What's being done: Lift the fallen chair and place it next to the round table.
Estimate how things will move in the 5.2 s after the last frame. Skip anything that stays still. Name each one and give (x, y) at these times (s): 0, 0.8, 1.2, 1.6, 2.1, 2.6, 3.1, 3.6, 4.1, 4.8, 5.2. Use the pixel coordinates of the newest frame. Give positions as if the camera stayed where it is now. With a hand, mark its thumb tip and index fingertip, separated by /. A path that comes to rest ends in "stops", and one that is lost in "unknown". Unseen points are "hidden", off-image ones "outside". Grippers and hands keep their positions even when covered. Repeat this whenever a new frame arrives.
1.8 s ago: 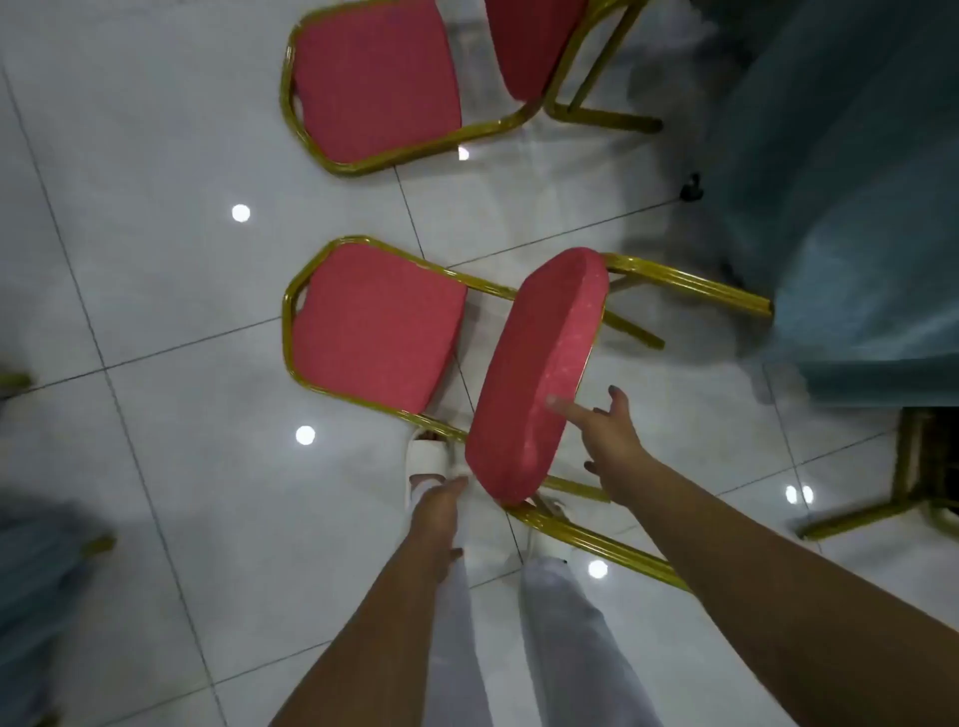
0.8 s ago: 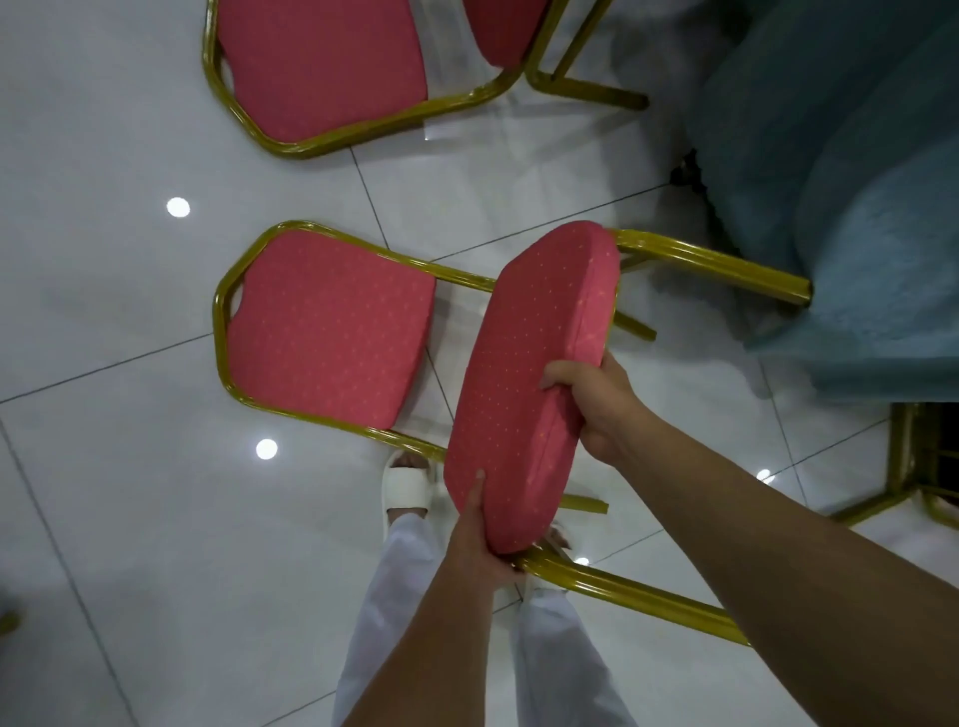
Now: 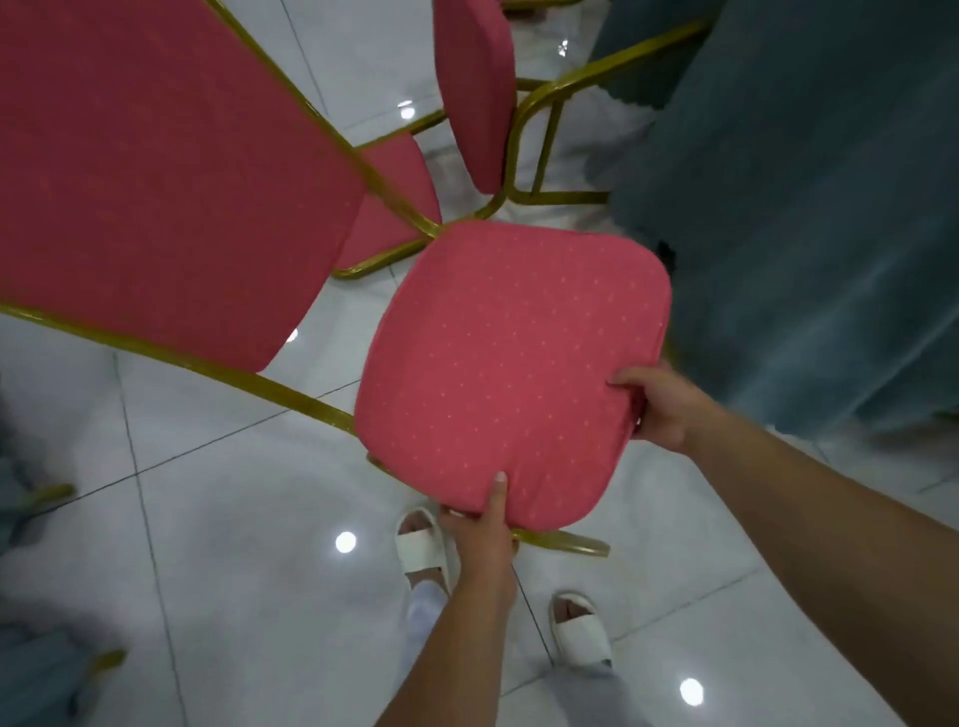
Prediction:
red chair with gold frame: (450, 337) (594, 395) (619, 388) stops
left hand: (505, 468)/(456, 482) outside/(736, 635) outside/(820, 636) outside unknown
right hand: (605, 387)/(603, 363) outside outside unknown

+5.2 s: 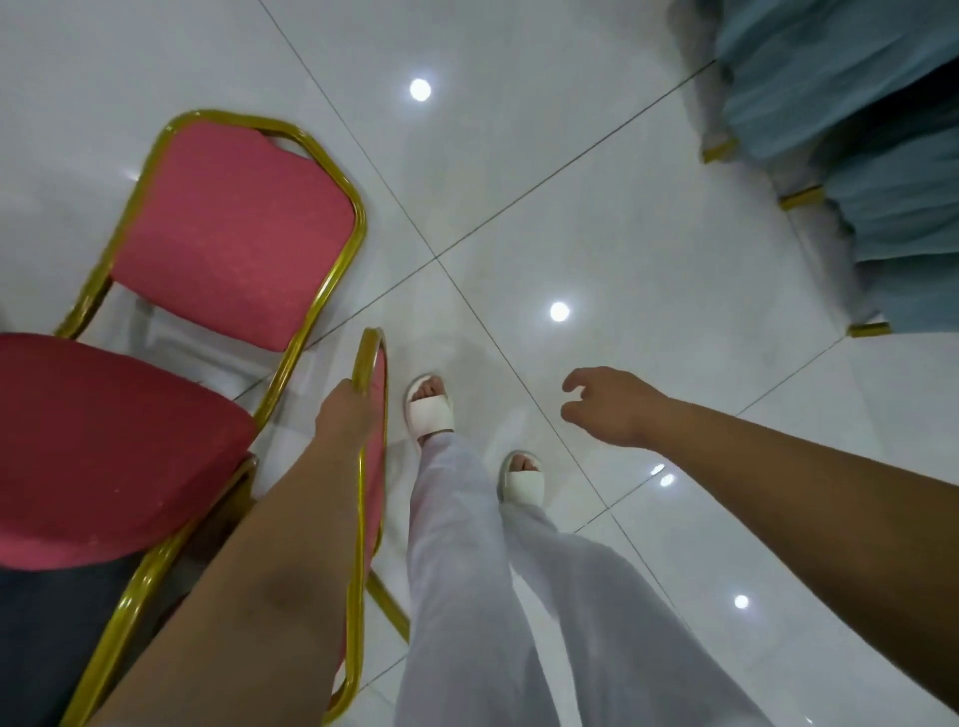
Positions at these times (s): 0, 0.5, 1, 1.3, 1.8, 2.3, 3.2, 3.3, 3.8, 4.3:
red chair with gold frame: (364, 555) (254, 710) outside outside outside outside outside stops
left hand: (365, 396)/(358, 400) (402, 616)/(383, 574) outside outside outside outside outside outside outside unknown
right hand: (560, 404)/(560, 383) (667, 452)/(642, 409) outside outside outside outside outside outside/(726, 635) unknown

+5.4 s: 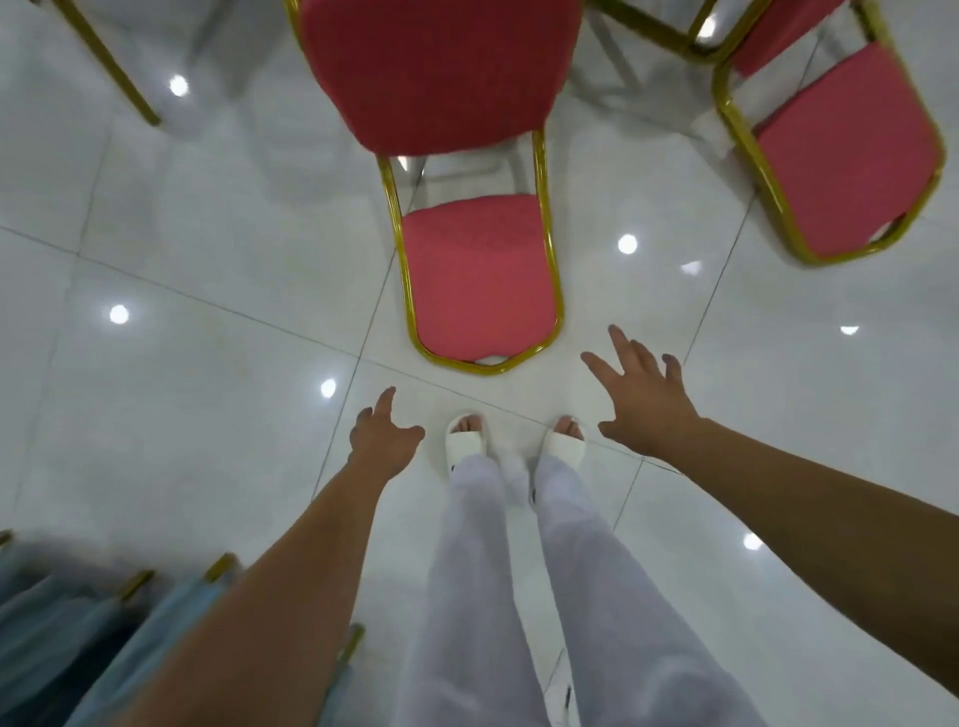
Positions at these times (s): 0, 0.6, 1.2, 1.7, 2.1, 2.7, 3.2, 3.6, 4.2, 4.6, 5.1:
red chair with gold frame: (462, 150) (462, 150) (466, 307) (365, 217) (181, 24) (335, 49) stops
left hand: (419, 431)/(390, 389) (436, 346)/(405, 340) (406, 357)/(406, 355) (252, 404)/(262, 415) outside (624, 265)/(577, 219) outside outside outside outside outside
right hand: (590, 422)/(588, 347) (531, 347)/(552, 301) (530, 336)/(535, 329) (524, 364)/(530, 370) (301, 129)/(344, 160) outside outside outside outside outside outside

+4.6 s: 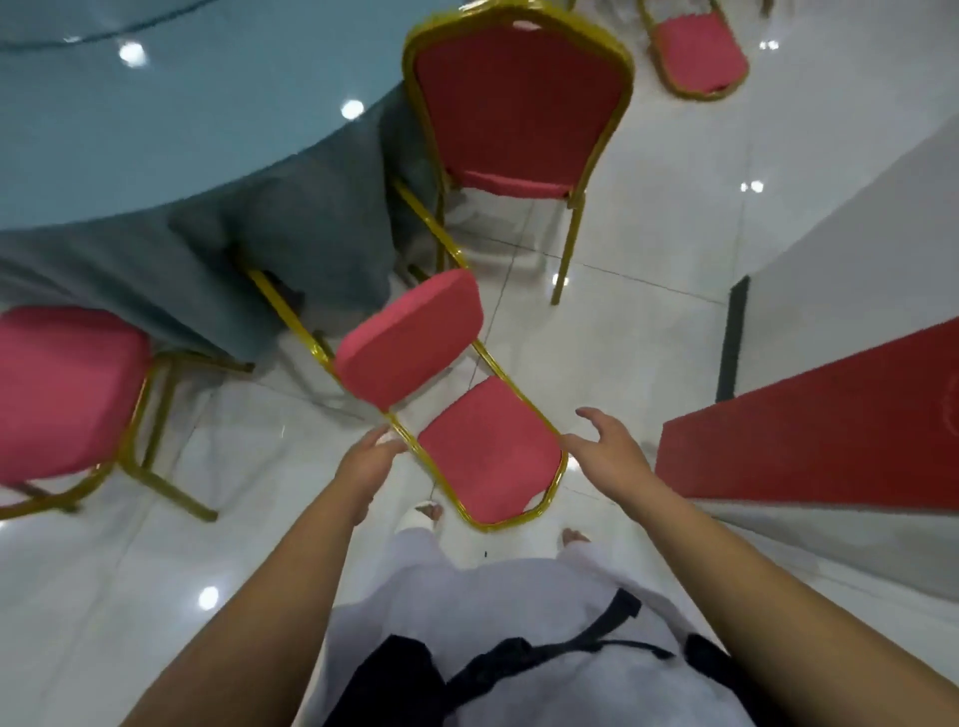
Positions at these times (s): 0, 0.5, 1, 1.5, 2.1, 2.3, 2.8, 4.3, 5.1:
red chair with gold frame: (437, 375) (437, 375) (437, 375) (481, 461) (416, 434) (377, 422) (339, 401) hidden hidden
left hand: (406, 443)/(395, 423) (513, 578)/(481, 556) (494, 513)/(464, 498) (463, 518)/(436, 510) (374, 572)/(349, 554) (309, 580)/(299, 556) (214, 542)/(225, 557) (756, 7)/(750, 1) outside
right hand: (560, 435)/(573, 408) (618, 500)/(631, 485) (544, 460)/(563, 428) (544, 468)/(547, 442) (560, 494)/(560, 448) (525, 473)/(530, 432) (459, 383)/(467, 369) (797, 14)/(801, 20) outside

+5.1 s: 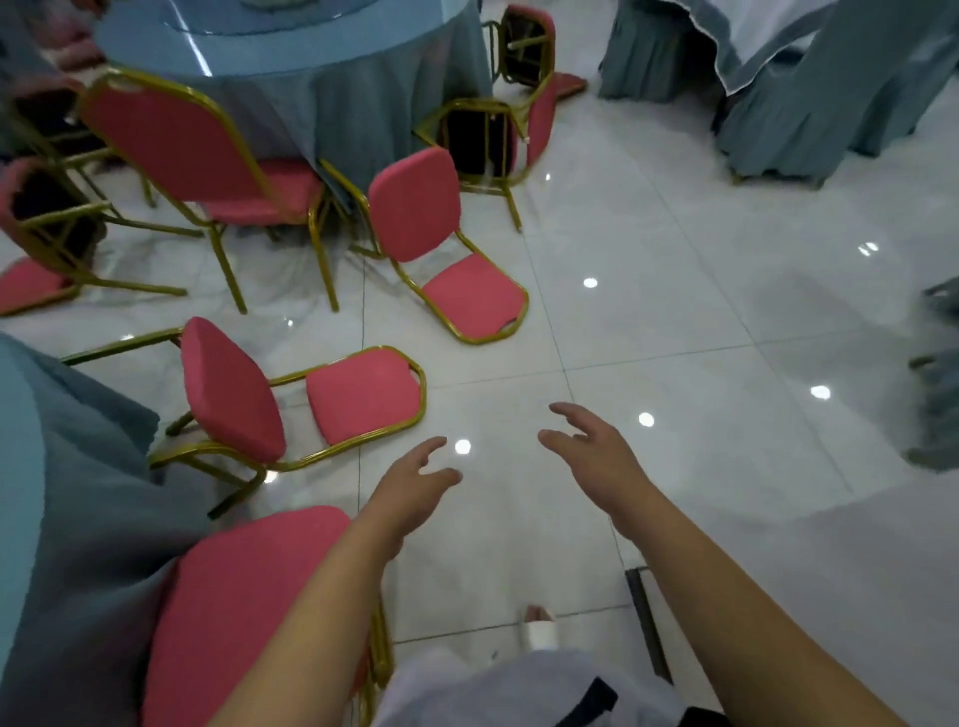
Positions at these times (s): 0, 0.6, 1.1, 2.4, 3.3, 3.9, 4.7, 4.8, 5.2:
red chair with gold frame: (277, 397) (277, 397) (277, 397) (277, 397) (337, 332) (299, 294) (224, 493) stops
left hand: (458, 465)/(445, 432) (359, 299)/(345, 292) (326, 256)/(306, 257) (403, 410)/(410, 418) (414, 341)/(427, 337) (376, 275)/(389, 266) (323, 138)/(294, 140) (322, 133)/(293, 134) (249, 114)/(220, 112)
right hand: (540, 427)/(546, 400) (418, 261)/(424, 253) (373, 196)/(373, 195) (421, 367)/(428, 364) (418, 274)/(424, 274) (343, 174)/(316, 166) (330, 112)/(310, 114) (325, 106)/(308, 109) (256, 82)/(244, 84)

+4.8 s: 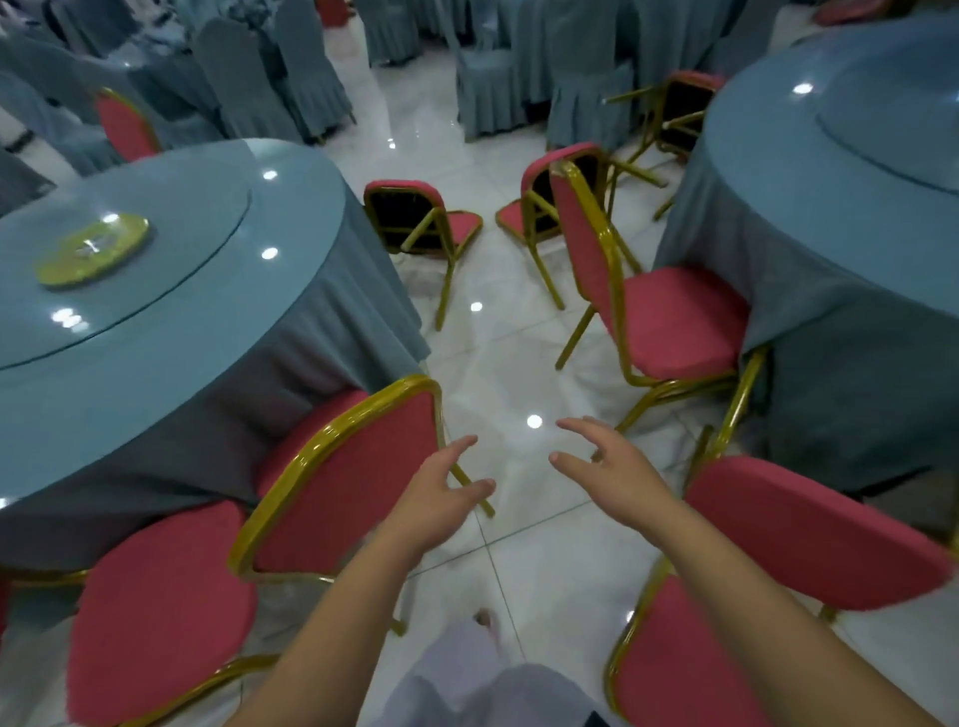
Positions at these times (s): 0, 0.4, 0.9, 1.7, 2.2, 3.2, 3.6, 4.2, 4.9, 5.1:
left hand: (490, 477)/(478, 431) (525, 341)/(513, 309) (499, 245)/(490, 231) (434, 188)/(423, 182) (387, 140)/(383, 141) (375, 122)/(371, 124) (371, 154)/(368, 163) (380, 195)/(377, 202) (390, 198)/(379, 211) (391, 178)/(380, 192)
right hand: (548, 452)/(553, 419) (564, 324)/(572, 304) (522, 222)/(527, 210) (475, 155)/(478, 152) (422, 116)/(428, 117) (420, 101)/(424, 107) (420, 131)/(431, 143) (431, 192)/(432, 195) (436, 195)/(442, 205) (440, 175)/(446, 183)

